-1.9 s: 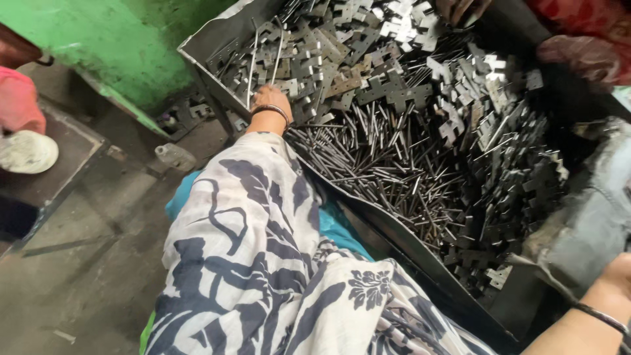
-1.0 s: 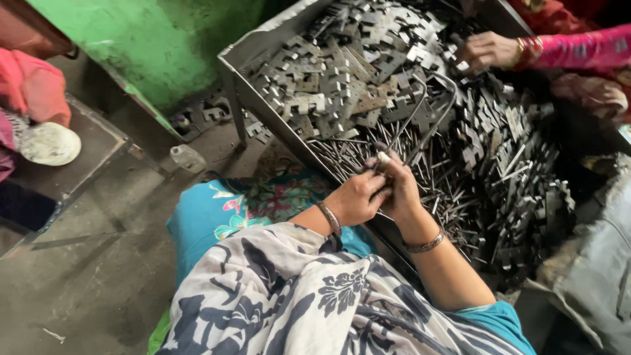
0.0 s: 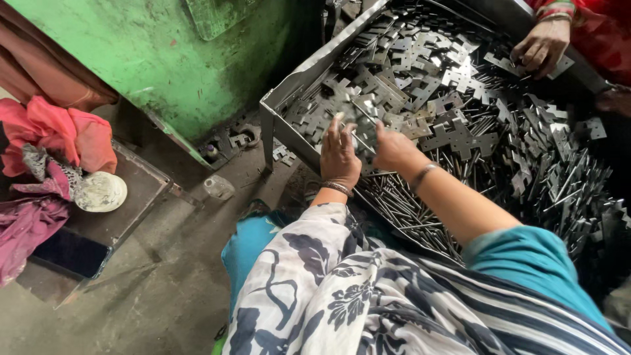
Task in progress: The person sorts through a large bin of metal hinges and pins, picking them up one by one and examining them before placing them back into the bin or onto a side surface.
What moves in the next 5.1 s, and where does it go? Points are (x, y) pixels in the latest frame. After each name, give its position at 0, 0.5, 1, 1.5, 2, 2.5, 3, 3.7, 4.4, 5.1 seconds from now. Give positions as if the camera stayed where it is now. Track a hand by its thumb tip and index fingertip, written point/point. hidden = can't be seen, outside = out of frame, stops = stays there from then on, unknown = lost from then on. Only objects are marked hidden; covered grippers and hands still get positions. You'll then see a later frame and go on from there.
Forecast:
U-shaped metal wire hook: (365, 126) (447, 191) (472, 217) (573, 206) outside (623, 192) (621, 225) (621, 249) outside (605, 272)
left hand: (347, 146)/(353, 124) (389, 159)/(377, 131) (454, 221)/(454, 167) (441, 221)/(443, 175) (434, 208)/(432, 180) (434, 207)/(434, 184) (445, 206)/(445, 186) (435, 202)/(434, 184) (431, 199)/(430, 182) (431, 203)/(428, 187)
right hand: (379, 157)/(382, 122) (483, 237)/(482, 186) (491, 267)/(509, 232) (549, 229)/(596, 216) (602, 223)/outside (601, 215)/(605, 220) (589, 264)/(595, 251) (589, 292)/(630, 285) (610, 262)/outside (567, 305)/(613, 301)

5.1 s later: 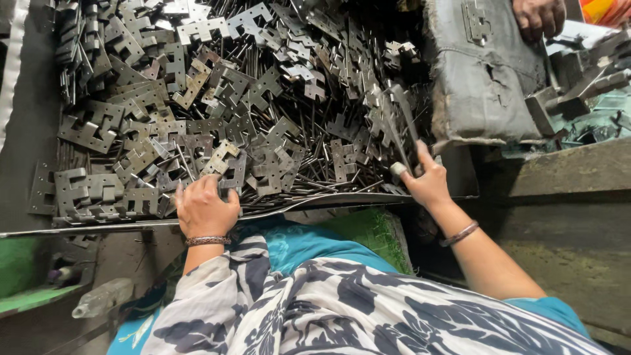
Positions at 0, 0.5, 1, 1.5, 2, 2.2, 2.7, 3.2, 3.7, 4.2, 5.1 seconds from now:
U-shaped metal wire hook: (399, 126) (425, 107) (426, 120) (354, 152) (391, 65) (383, 70) (347, 139) (207, 111) (128, 134) stops
steel hinge leaf: hidden hidden hidden hidden hidden hidden hidden (302, 164) (285, 170) (322, 142) (284, 192)
steel hinge leaf: hidden hidden hidden hidden hidden hidden hidden hidden hidden (233, 158) (202, 203)
left hand: (232, 190)/(218, 177) (230, 189)/(216, 175) (231, 186)/(219, 173) (238, 185)/(223, 173) (234, 185)/(219, 171) (234, 183)/(218, 171) (236, 180)/(219, 163) (257, 178)/(238, 158) (256, 181)/(230, 155) (247, 189)/(246, 169) (162, 183)/(182, 169)
right hand: (395, 173)/(420, 141) (415, 121)/(443, 121) (416, 142)/(432, 142) (364, 185)/(373, 162) (376, 95)/(388, 96) (371, 107)/(387, 96) (363, 182)/(376, 138) (248, 151)/(238, 90) (302, 176)/(279, 152) (331, 125)/(327, 114) (300, 191)/(291, 181)

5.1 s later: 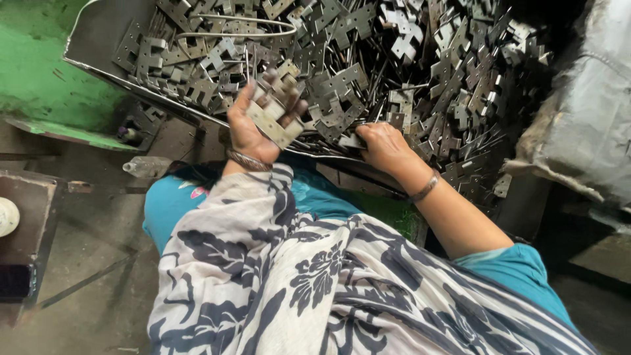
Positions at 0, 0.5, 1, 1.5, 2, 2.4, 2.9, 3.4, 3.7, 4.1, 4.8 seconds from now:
steel hinge leaf: (353, 141) (378, 113) (417, 94) (617, 117) (622, 109) (622, 109) (622, 109) hidden hidden hidden hidden
steel hinge leaf: (274, 116) (295, 139) (383, 107) (325, 89) (374, 127) (371, 137) (339, 112) hidden hidden hidden hidden
steel hinge leaf: hidden hidden hidden hidden (417, 118) (476, 96) (395, 101) (627, 91) (620, 112) stops
steel hinge leaf: hidden hidden hidden hidden hidden hidden hidden hidden hidden (393, 117) (414, 128)
steel hinge leaf: hidden hidden hidden hidden hidden hidden hidden hidden hidden (322, 39) (335, 121)
left hand: (248, 81)/(269, 75) (284, 111)/(302, 105) (378, 114)/(379, 90) (329, 100)/(330, 93) (372, 134)/(362, 130) (360, 132)/(362, 132) (339, 91)/(356, 90) (344, 112)/(354, 95) (350, 125)/(351, 103) (319, 68)/(302, 44) (325, 121)/(324, 122)
right hand: (365, 149)/(360, 137) (377, 133)/(374, 120) (437, 117)/(437, 96) (545, 96)/(563, 78) (420, 120)/(424, 110) (489, 118)/(501, 110) (399, 128)/(409, 100) (604, 96)/(630, 73) (509, 102)/(526, 88) (398, 101)/(417, 74) (413, 140)/(410, 122)

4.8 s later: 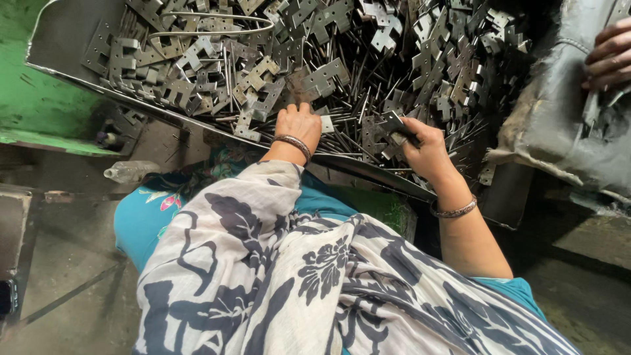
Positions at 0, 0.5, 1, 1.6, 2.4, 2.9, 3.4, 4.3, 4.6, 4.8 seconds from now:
steel hinge leaf: (396, 126) (397, 95) (470, 87) (616, 111) (616, 111) hidden hidden hidden hidden hidden
steel hinge leaf: (321, 123) (295, 96) (311, 86) (334, 81) (340, 115) (313, 108) hidden hidden hidden hidden
steel hinge leaf: hidden hidden hidden hidden (435, 114) (379, 101) (561, 77) (617, 106) stops
steel hinge leaf: hidden hidden hidden hidden hidden hidden hidden (404, 124) (409, 134) (435, 114)
steel hinge leaf: hidden hidden hidden hidden hidden hidden hidden (320, 93) (313, 73) (315, 74)
left hand: (312, 124)/(310, 125) (312, 88)/(322, 88) (355, 117)/(338, 106) (348, 98)/(336, 91) (323, 112)/(322, 112) (318, 92)/(331, 91) (359, 92)/(347, 62) (323, 100)/(322, 99) (317, 110)/(301, 44) (338, 103)/(343, 74)
right hand: (398, 138)/(394, 120) (390, 117)/(405, 83) (485, 107)/(483, 83) (444, 122)/(452, 104) (443, 125)/(448, 112) (382, 124)/(389, 98) (539, 108)/(551, 84) (416, 139)/(417, 129) (410, 136)/(416, 126) (426, 115)/(435, 102)

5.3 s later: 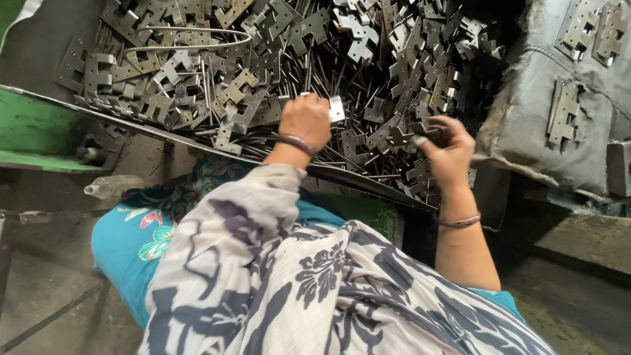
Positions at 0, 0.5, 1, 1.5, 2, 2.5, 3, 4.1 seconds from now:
steel hinge leaf: (424, 130) (344, 122) (588, 78) (573, 104) hidden hidden hidden hidden
steel hinge leaf: (331, 108) (331, 126) hidden hidden hidden hidden hidden hidden
steel hinge leaf: hidden hidden hidden (301, 83) (359, 142) (324, 103) (356, 120) hidden
steel hinge leaf: hidden hidden (355, 148) (355, 148) (416, 113) (448, 100) (371, 115) (573, 113)
left hand: (321, 115)/(318, 112) (320, 107)/(343, 110) (302, 112)/(311, 87) (325, 99)/(319, 95) (345, 136)/(349, 135) (334, 120)/(334, 113) (361, 111)/(367, 111) (295, 82)/(292, 44)
right hand: (419, 136)/(429, 121) (357, 140)/(359, 108) (572, 102)/(600, 75) (356, 159)/(343, 125) (427, 120)/(441, 114) (450, 121)/(456, 106) (380, 140)/(381, 113) (430, 110)/(438, 107)

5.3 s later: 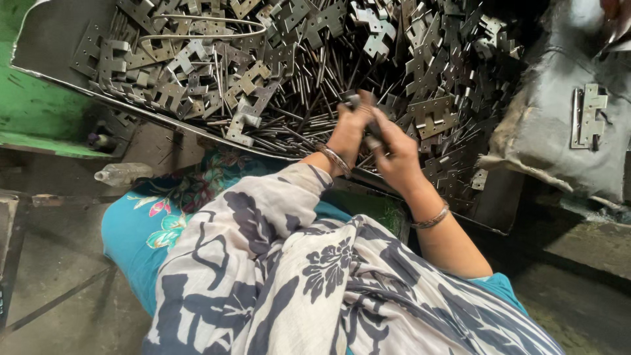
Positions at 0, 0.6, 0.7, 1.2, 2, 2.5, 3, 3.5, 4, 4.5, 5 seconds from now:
steel hinge leaf: (365, 113) (619, 109) (615, 107) (604, 116) (604, 116) (604, 116) hidden hidden hidden hidden hidden
steel hinge leaf: hidden hidden hidden (435, 114) (357, 105) (379, 86) (600, 81) (603, 95) stops
steel hinge leaf: hidden hidden hidden hidden hidden hidden hidden hidden (418, 124) (343, 102) (538, 86)
steel hinge leaf: hidden hidden hidden hidden hidden hidden (307, 57) (272, 67) (322, 94) (318, 99) hidden
left hand: (362, 97)/(375, 103) (269, 100)/(276, 85) (271, 96)/(278, 82) (252, 63)/(258, 52) (234, 62)/(237, 56) (345, 90)/(358, 95) (316, 82)/(309, 54) (278, 39)/(281, 29) (309, 110)/(317, 82) (326, 97)/(337, 93) (279, 97)/(268, 75)
right hand: (371, 140)/(377, 112) (617, 128)/(625, 115) (606, 120)/(613, 108) (436, 113)/(438, 103) (355, 118)/(356, 103) (378, 118)/(381, 94) (599, 95)/(599, 89) (424, 146)/(445, 93) (435, 121)/(444, 88) (358, 120)/(359, 87) (531, 107)/(537, 96)

